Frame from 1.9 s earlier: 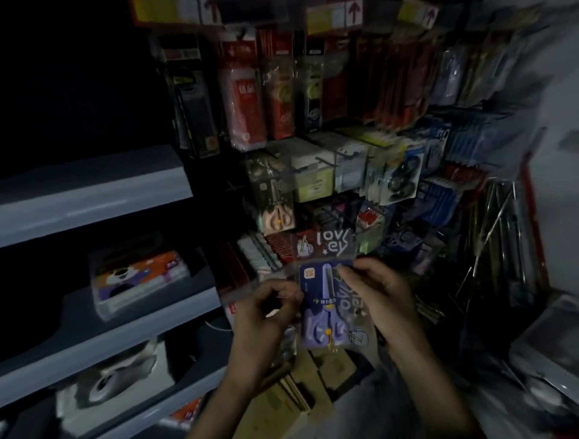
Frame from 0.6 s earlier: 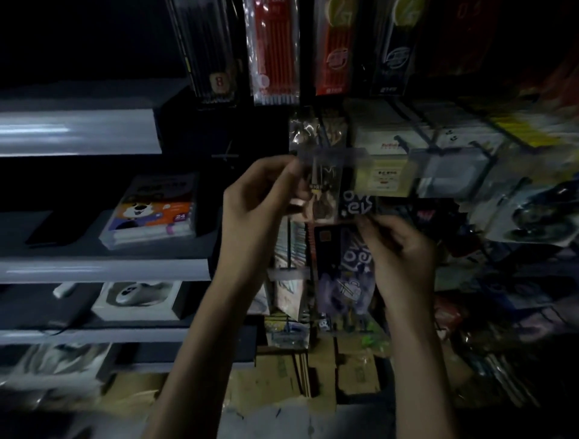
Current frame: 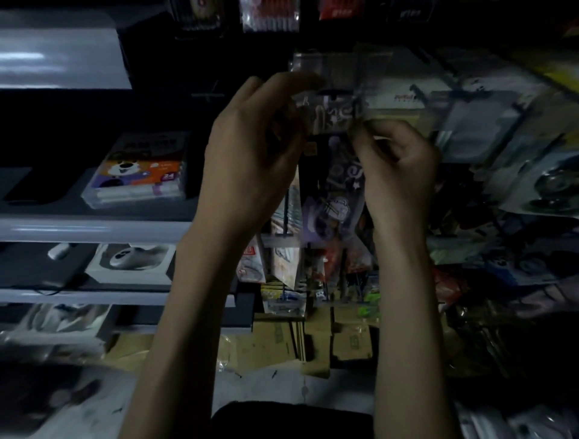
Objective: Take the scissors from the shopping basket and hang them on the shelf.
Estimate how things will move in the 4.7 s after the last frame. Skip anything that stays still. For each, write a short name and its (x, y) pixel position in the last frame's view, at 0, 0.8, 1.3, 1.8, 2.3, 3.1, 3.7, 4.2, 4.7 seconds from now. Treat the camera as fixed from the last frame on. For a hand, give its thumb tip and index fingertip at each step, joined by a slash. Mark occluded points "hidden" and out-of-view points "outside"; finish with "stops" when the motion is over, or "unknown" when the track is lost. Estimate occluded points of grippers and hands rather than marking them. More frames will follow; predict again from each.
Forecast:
purple scissors pack: (324, 177) (316, 170) (318, 166) (319, 167) (322, 165) (318, 147) (318, 143) (318, 139) (325, 143)
purple scissors pack: (355, 240) (344, 217) (348, 213) (346, 219) (342, 245) (327, 237) (323, 220) (321, 221) (328, 228)
clear plastic price tag holder: (342, 72) (341, 87) (340, 95) (332, 111) stops
right hand: (359, 126)/(354, 131) (347, 121)/(347, 128) (347, 131)/(343, 141) (349, 144)/(342, 157) (338, 184)/(340, 203) (334, 181)/(339, 178) (333, 172)/(348, 152) (336, 167)/(349, 142) (339, 172)/(343, 174)

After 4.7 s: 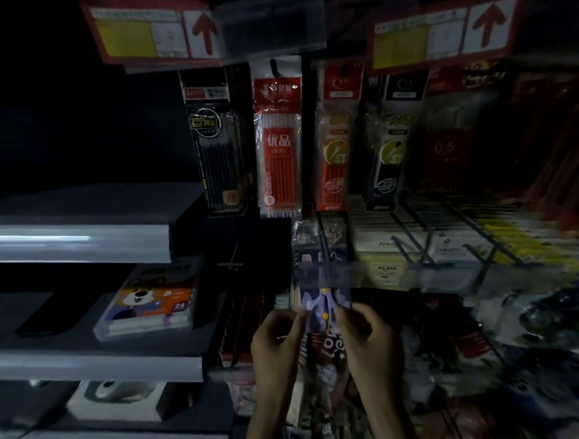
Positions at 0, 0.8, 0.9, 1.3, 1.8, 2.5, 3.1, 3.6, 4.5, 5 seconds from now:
purple scissors pack: (331, 367) (331, 364) (329, 363) (325, 361) (326, 361) (365, 389) (335, 372) (353, 360) (332, 337) (326, 318)
clear plastic price tag holder: (329, 275) (329, 275) (329, 275) (329, 275) (329, 275) (329, 275) (329, 275) (329, 275) (334, 255) (335, 247)
left hand: (304, 311)/(304, 324) (301, 311)/(302, 317) (302, 311)/(302, 313) (294, 317)/(295, 304) (294, 323)/(299, 308) (351, 428)/(337, 374) (311, 386)/(317, 375) (297, 344)/(299, 325) (279, 268)/(302, 260) (285, 270)/(297, 257)
right hand: (338, 309)/(341, 308) (334, 312)/(344, 316) (335, 310)/(344, 314) (328, 310)/(333, 305) (336, 313)/(344, 297) (390, 314)/(378, 314) (373, 313)/(355, 314) (364, 324)/(364, 319) (346, 294)/(346, 291) (343, 279)/(344, 281)

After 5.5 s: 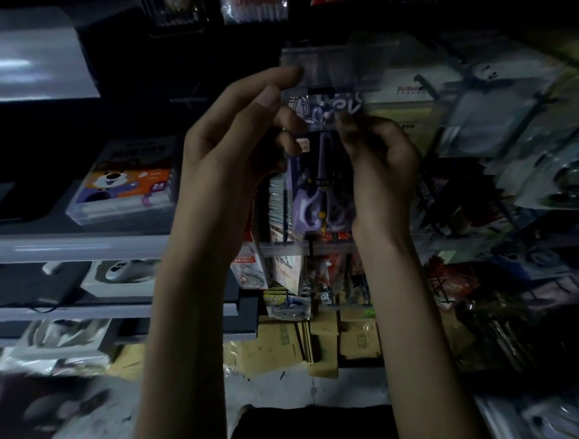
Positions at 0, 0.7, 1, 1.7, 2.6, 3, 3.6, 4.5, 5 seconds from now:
purple scissors pack: (323, 174) (320, 177) (321, 176) (316, 159) (316, 142) (316, 139) (320, 140) (308, 144) hidden
clear plastic price tag holder: (339, 67) (328, 114) (328, 114) (328, 114) (328, 114) (328, 114) (328, 114) (328, 114) hidden
left hand: (265, 106)/(290, 87) (288, 187)/(287, 174) (290, 190)/(290, 181) (291, 196)/(288, 196) (301, 173)/(277, 156) (294, 173)/(286, 162) (304, 172)/(291, 160) (282, 199)/(272, 181) (41, 398)/(35, 377)
right hand: (343, 122)/(345, 126) (347, 130)/(350, 131) (340, 163)/(350, 154) (325, 184)/(340, 182) (328, 167)/(353, 153) (327, 167)/(343, 148) (331, 164)/(348, 153) (332, 206)/(347, 183) (46, 360)/(61, 325)

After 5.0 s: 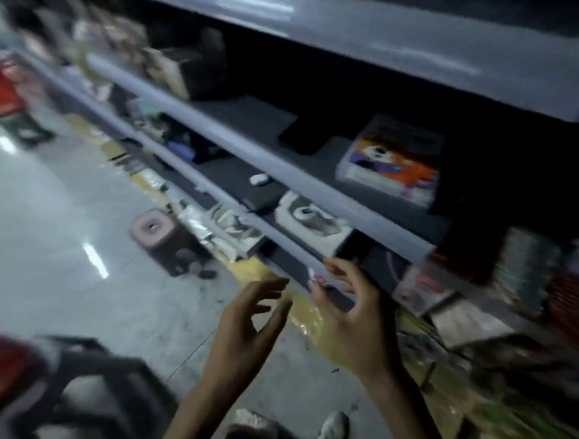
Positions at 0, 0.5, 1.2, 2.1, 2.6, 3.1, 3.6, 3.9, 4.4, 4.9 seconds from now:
left hand: (288, 302)/(291, 284) (25, 375)/(18, 365) outside outside outside outside outside outside outside outside
right hand: (312, 283)/(321, 260) (40, 341)/(43, 317) outside outside outside outside outside outside outside outside

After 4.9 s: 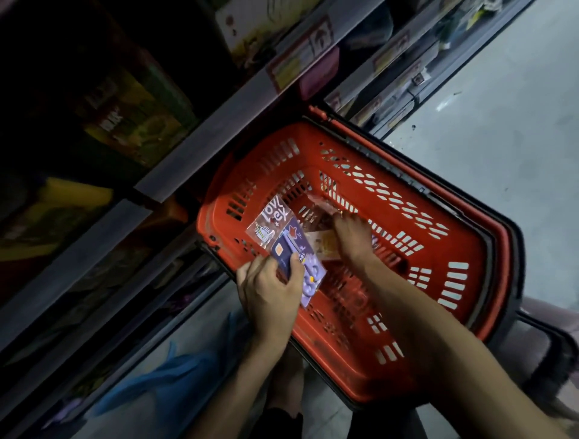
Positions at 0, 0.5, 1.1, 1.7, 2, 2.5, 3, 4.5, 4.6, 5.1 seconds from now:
purple scissors pack with star: (293, 253) (293, 256) (315, 264) outside hidden hidden hidden hidden hidden hidden
mint green scissors pack: (327, 214) (351, 230) (383, 312) outside hidden hidden hidden hidden hidden hidden
left hand: (291, 257)/(287, 271) (289, 252)/(288, 273) (348, 295)/(348, 287) outside unknown
right hand: (345, 232)/(339, 219) (372, 256)/(373, 244) (421, 368)/(421, 356) unknown

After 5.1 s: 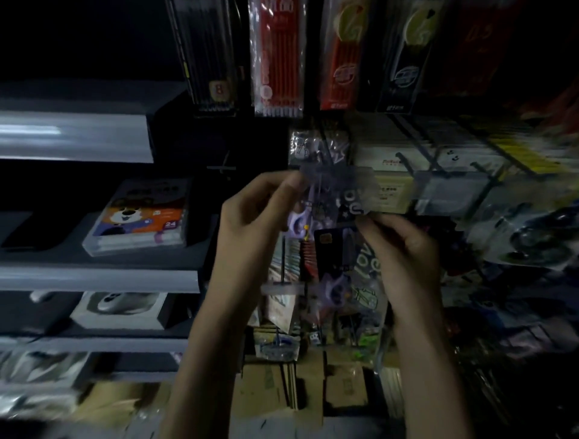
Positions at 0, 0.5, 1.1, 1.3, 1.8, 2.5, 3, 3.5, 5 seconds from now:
purple scissors pack with star: (337, 262) (327, 240) (319, 224) (320, 224) (310, 227) (325, 227) (318, 214) (312, 206) (313, 200)
mint green scissors pack: (372, 294) (360, 273) (344, 257) (343, 258) (348, 258) (344, 298) (330, 291) (321, 277) (317, 263)
clear plastic price tag holder: (335, 178) (338, 154) (339, 154) (339, 156) (332, 184) stops
left hand: (294, 181)/(311, 189) (298, 179)/(314, 170) (297, 181)/(311, 172) (297, 186)/(310, 173) (285, 212)/(287, 201) (302, 245)/(299, 249) (302, 240)/(298, 243) (299, 228)/(290, 228) (303, 220)/(294, 212)
right hand: (364, 218)/(361, 218) (356, 203)/(351, 202) (346, 188)/(339, 197) (344, 189)/(339, 191) (340, 191)/(337, 196) (338, 232)/(341, 235) (331, 231)/(335, 234) (324, 222)/(330, 230) (321, 210)/(338, 215)

